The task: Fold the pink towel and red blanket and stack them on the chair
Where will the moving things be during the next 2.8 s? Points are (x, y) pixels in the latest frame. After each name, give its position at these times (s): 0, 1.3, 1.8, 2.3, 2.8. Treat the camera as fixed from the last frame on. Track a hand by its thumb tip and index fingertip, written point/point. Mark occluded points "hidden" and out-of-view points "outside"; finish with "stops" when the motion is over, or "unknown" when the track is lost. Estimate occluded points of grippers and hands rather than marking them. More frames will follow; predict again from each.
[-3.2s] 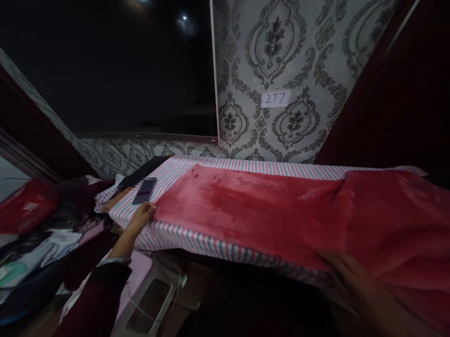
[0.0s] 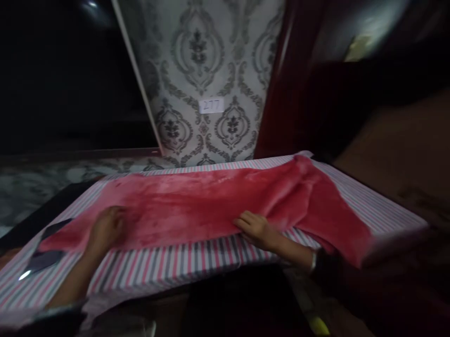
red plush blanket: (221, 204) (210, 190) (240, 170) (239, 168) (236, 174)
left hand: (134, 211)/(133, 209) (212, 210)/(214, 208) (186, 149)/(185, 151) (184, 142)/(181, 144) (188, 148)/(185, 150)

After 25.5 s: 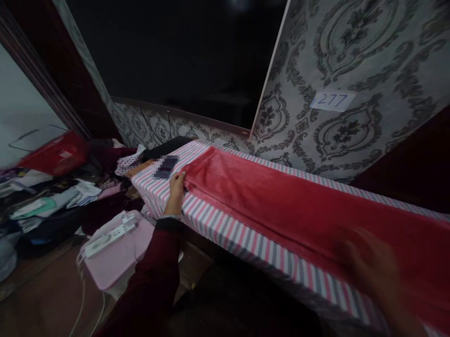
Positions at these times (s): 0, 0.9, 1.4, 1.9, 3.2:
red plush blanket: (316, 217) (312, 211) (317, 213) (323, 218) (289, 190)
left hand: (186, 171)/(183, 175) (178, 177)/(176, 175) (177, 176)/(174, 174) (179, 177)/(177, 171) (259, 217)/(260, 203)

